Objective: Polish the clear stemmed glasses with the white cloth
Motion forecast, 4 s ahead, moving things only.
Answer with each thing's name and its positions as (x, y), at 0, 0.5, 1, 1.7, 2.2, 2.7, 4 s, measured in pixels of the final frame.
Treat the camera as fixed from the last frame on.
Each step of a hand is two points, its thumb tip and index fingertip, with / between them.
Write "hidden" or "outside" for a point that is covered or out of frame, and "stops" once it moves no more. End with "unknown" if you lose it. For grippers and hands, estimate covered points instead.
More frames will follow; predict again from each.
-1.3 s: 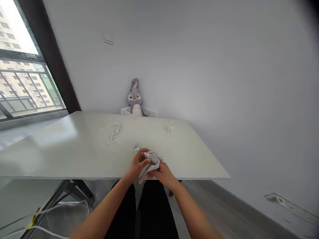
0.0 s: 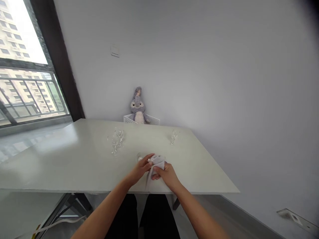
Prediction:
white cloth: (157, 165) (158, 156) (160, 158) (162, 151) (158, 149) (156, 170) (146, 161)
clear stemmed glass: (147, 160) (154, 148) (156, 159) (157, 156) (159, 146) (154, 154) (179, 143)
left hand: (152, 161)/(155, 155) (149, 153)/(149, 147) (152, 166)/(154, 160) (155, 163)/(152, 155) (155, 161)/(157, 153) (153, 155)/(155, 147) (138, 163)/(136, 156)
right hand: (154, 167)/(152, 170) (157, 154)/(157, 157) (162, 165)/(161, 167) (160, 146)/(159, 152) (157, 153)/(156, 151) (158, 164)/(150, 165) (175, 149)/(175, 152)

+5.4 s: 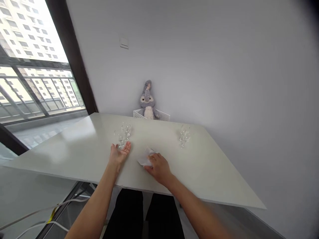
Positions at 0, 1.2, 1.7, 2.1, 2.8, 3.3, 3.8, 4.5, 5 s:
white cloth: (146, 158) (158, 166) (160, 166) (162, 165) (187, 157) (171, 160) (164, 152) (155, 174) (156, 159)
clear stemmed glass: (121, 141) (148, 155) (151, 160) (160, 154) (158, 156) (165, 164) (167, 147) (154, 155) (132, 143)
left hand: (112, 145)/(118, 144) (154, 161)/(156, 152) (154, 158)/(159, 153) (155, 157)/(155, 148) (149, 163)/(150, 168) (156, 168)/(158, 165) (161, 162)/(163, 156) (152, 153)/(159, 148) (141, 144)/(129, 137)
right hand: (147, 166)/(149, 158) (159, 164)/(156, 167) (159, 167)/(156, 167) (163, 164)/(162, 165) (184, 167)/(181, 165) (167, 161)/(163, 155) (162, 155)/(159, 154) (158, 170)/(153, 169) (155, 165)/(157, 153)

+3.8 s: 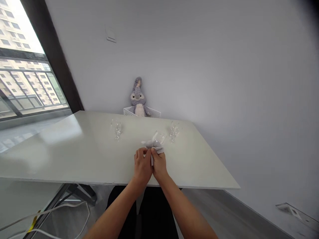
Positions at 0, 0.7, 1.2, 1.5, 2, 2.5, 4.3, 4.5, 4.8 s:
white cloth: (154, 146) (146, 166) (147, 154) (149, 157) (149, 157) (149, 157) (154, 147) (151, 141) (146, 130)
clear stemmed glass: (157, 141) (145, 149) (122, 139) (148, 149) (180, 141) (180, 138) (176, 138) stops
clear stemmed glass: (118, 132) (118, 132) (118, 132) (118, 132) (118, 132) (118, 132) (127, 135) stops
left hand: (151, 156)/(153, 151) (142, 147)/(150, 143) (132, 140)/(119, 133) (155, 152)/(146, 138) (135, 156)/(131, 147) (130, 156)/(128, 152) (130, 139)/(130, 133) stops
right hand: (153, 149)/(150, 149) (149, 163)/(144, 163) (146, 160)/(148, 149) (150, 154)/(151, 150) (174, 145)/(176, 149) (175, 144)/(176, 147) (164, 143)/(161, 141) unknown

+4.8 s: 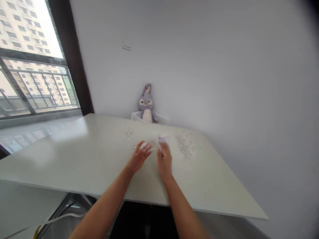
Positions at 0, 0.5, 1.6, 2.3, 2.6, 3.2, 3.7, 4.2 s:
white cloth: (163, 143) (153, 160) (154, 164) (162, 168) (168, 175) (175, 165) (168, 159) (165, 156)
clear stemmed glass: (147, 147) (148, 149) (150, 156) (161, 157) (169, 166) (170, 165) (169, 158) (169, 154)
left hand: (145, 150)/(144, 142) (149, 154)/(150, 145) (150, 154)/(155, 150) (150, 159)/(151, 153) (157, 167)/(159, 161) (157, 168)/(155, 170) (160, 165)/(158, 159) (162, 168)/(162, 158)
right hand: (161, 151)/(160, 144) (150, 157)/(147, 153) (151, 168)/(150, 165) (163, 161)/(162, 162) (168, 173)/(165, 172) (170, 177)/(165, 166) (177, 157)/(168, 155) (164, 160)/(162, 157)

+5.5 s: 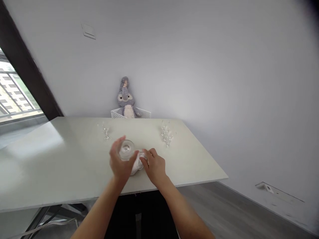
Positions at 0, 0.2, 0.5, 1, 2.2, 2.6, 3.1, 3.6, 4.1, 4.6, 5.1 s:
white cloth: (138, 163) (133, 162) (133, 162) (133, 162) (135, 143) (143, 151) (138, 151) (130, 149) (132, 153) (133, 156) (133, 159)
clear stemmed glass: (127, 150) (154, 158) (176, 145) (175, 143) (173, 144) stops
clear stemmed glass: (105, 131) (105, 131) (105, 131) (105, 131) (104, 132) (106, 129) (130, 141) (132, 142) (133, 143) (136, 147) (135, 149)
left hand: (137, 152)/(119, 141) (159, 166)/(151, 145) (133, 154)/(129, 144) (120, 160)/(118, 155) (97, 134)/(104, 132) (100, 130)/(106, 131) (132, 140)/(131, 138) (133, 140)/(134, 139) (136, 144)/(136, 141) (137, 144)/(142, 143) (135, 148)/(139, 145)
right hand: (142, 158)/(143, 150) (149, 159)/(148, 158) (170, 151)/(171, 158) (170, 151)/(172, 155) (147, 140)/(145, 140) (150, 138)/(143, 141) (149, 139)/(145, 137) (135, 151)/(134, 144) (137, 149)/(136, 145) (138, 160)/(138, 155) (142, 162)/(141, 159)

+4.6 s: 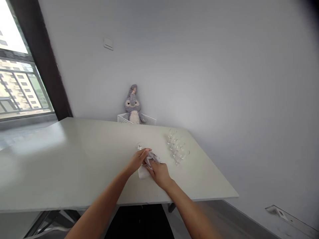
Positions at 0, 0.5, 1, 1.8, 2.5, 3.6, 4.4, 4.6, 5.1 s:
white cloth: (149, 164) (153, 166) (158, 182) (155, 168) (153, 161) (170, 166) (155, 179) (156, 173) (152, 158)
clear stemmed glass: (146, 155) (145, 157) (157, 166) (153, 169) (155, 156) (149, 168) (136, 169) (131, 166) (161, 168)
left hand: (148, 151)/(152, 151) (147, 156)/(149, 153) (148, 169)/(149, 162) (147, 175)/(144, 178) (148, 172)/(148, 161) (154, 175)/(149, 159) (138, 170)/(148, 161) (132, 166)/(138, 153) (165, 178)/(155, 158)
right hand: (148, 168)/(147, 163) (153, 171)/(152, 168) (160, 176)/(156, 174) (156, 171)/(150, 165) (153, 165)/(150, 160) (176, 166)/(169, 162) (154, 166)/(151, 173) (155, 163)/(152, 168) (154, 180)/(150, 178)

